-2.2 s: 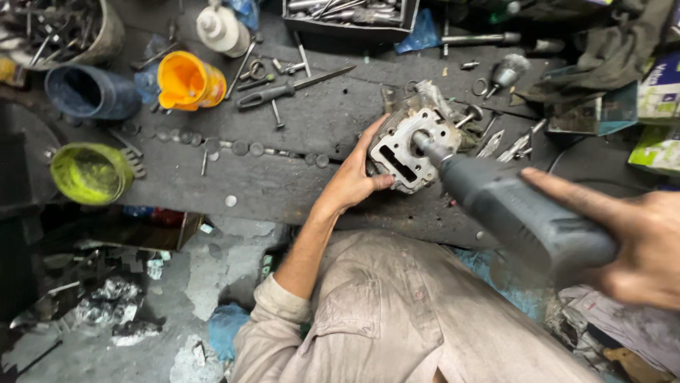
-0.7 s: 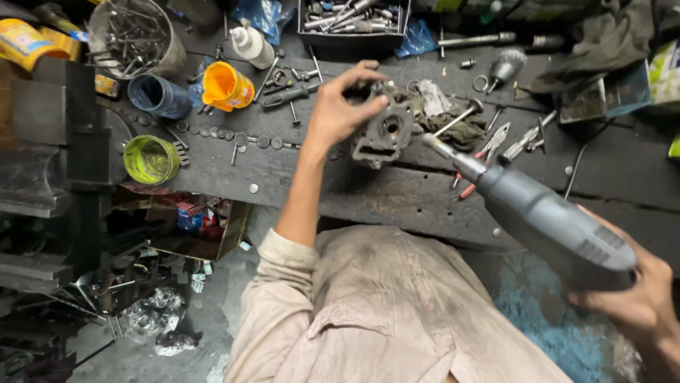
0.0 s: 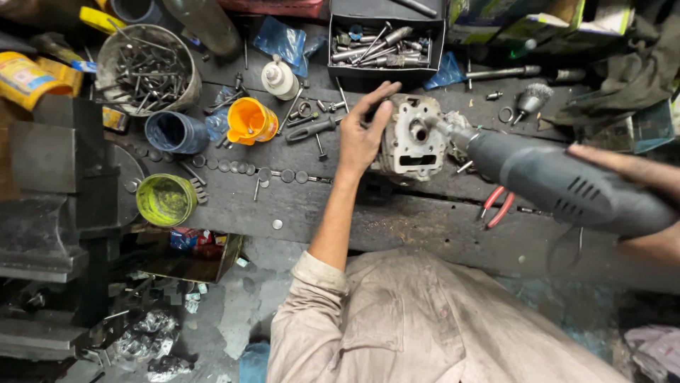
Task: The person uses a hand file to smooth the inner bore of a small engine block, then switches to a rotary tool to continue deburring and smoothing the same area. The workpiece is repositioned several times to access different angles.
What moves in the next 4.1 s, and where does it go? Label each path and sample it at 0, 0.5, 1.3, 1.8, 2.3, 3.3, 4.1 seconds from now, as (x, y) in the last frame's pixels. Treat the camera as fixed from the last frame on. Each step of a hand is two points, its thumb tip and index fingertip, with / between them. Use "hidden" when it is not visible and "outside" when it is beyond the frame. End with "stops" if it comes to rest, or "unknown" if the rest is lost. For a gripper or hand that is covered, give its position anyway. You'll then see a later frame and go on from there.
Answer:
small metal engine cylinder head: (412, 138) (419, 140) (425, 140) (429, 137) (431, 134) (427, 133) (400, 166)
gray electric drill with grinding bit: (552, 181) (568, 190) (565, 162) (559, 134) (555, 117) (525, 197) (612, 230)
left hand: (389, 104)/(392, 88) (401, 112)/(400, 93) (407, 116)/(392, 94) (410, 109)/(393, 91) (414, 106)/(399, 87) (398, 100)/(385, 83) (354, 186)/(342, 171)
right hand: (600, 242)/(567, 157) (613, 215)/(554, 134) (624, 192)/(548, 115) (627, 174)/(545, 102) (630, 168)/(551, 94) (563, 264)/(556, 184) (612, 299)/(607, 266)

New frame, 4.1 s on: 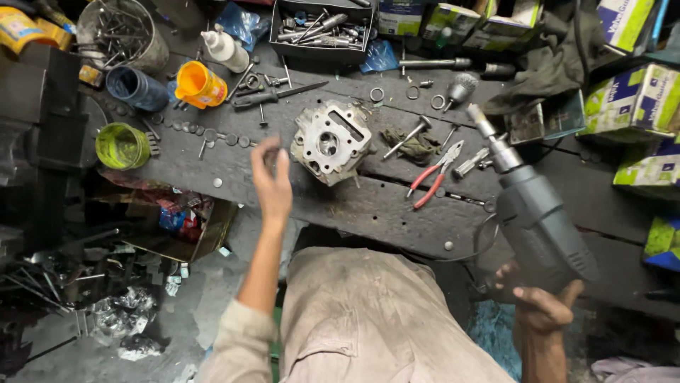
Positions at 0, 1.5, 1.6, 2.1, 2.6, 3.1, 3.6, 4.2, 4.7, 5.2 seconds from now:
small metal engine cylinder head: (331, 141) (345, 152) (344, 151) (341, 153) (341, 150) (343, 162) (347, 158) (319, 154) stops
gray electric drill with grinding bit: (534, 221) (427, 197) (428, 194) (390, 108) (412, 209) (514, 242) (424, 242) (430, 238) (410, 236) (422, 246)
left hand: (285, 153)/(276, 140) (290, 115)/(338, 118) (293, 113)/(339, 117) (290, 113)/(336, 116) (284, 109)/(331, 113) (295, 157)/(300, 149) (307, 146)/(308, 140) (430, 273)/(425, 216) (412, 267)/(406, 204) (426, 280)/(421, 231)
right hand: (528, 290)/(530, 259) (472, 244)/(451, 172) (470, 239)/(449, 169) (447, 125)/(388, 90) (446, 262)/(430, 188) (523, 317)/(546, 264) (442, 300)/(458, 244) (457, 304)/(461, 233) (448, 301)/(439, 224) (440, 291)/(464, 252)

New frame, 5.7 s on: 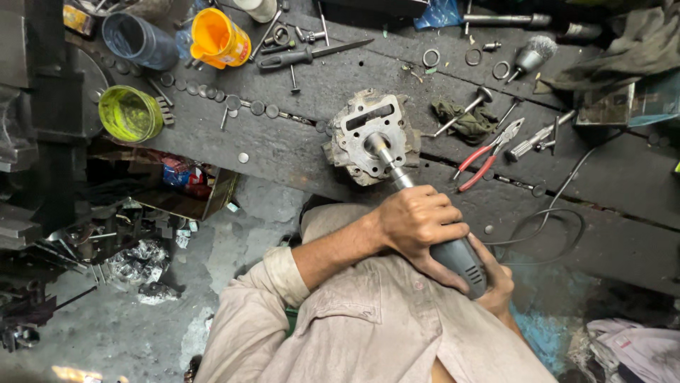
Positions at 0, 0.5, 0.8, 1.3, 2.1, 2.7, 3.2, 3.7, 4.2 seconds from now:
gray electric drill with grinding bit: (439, 236) (446, 235) (441, 225) (438, 230) (449, 234) (441, 231) (438, 234) (461, 240) (438, 239)
left hand: (462, 287)/(456, 233) (469, 260)/(459, 236) (463, 248)/(454, 232) (461, 244)/(456, 227) (468, 252)/(467, 237) (457, 245)/(461, 233) (450, 241)/(456, 231) (476, 246)/(486, 238) (446, 247)/(452, 234)
right hand: (447, 267)/(475, 226) (447, 268)/(476, 225) (444, 266)/(474, 224) (444, 267)/(474, 224) (444, 274)/(474, 230) (442, 275)/(473, 231) (443, 282)/(469, 234) (453, 292)/(496, 245) (443, 288)/(468, 235)

